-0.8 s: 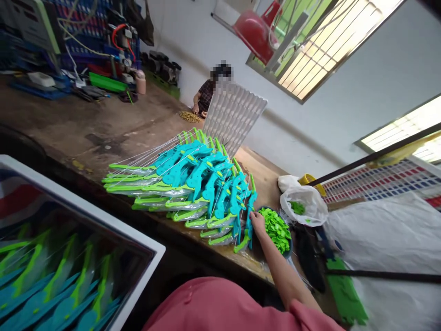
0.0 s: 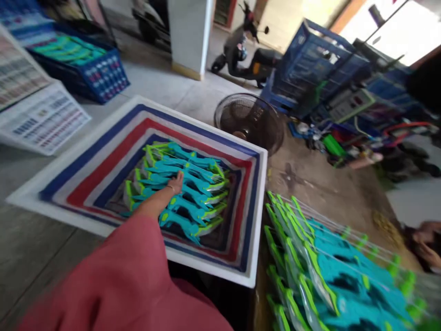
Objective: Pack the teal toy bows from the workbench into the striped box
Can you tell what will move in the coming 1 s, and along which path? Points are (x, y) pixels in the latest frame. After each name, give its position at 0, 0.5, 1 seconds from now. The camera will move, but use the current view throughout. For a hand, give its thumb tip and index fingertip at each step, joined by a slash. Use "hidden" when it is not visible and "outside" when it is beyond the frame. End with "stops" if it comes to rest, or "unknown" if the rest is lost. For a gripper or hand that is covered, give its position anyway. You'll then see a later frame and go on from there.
left hand: (185, 186)/(184, 178) (181, 188)/(183, 178) (178, 195)/(183, 176)

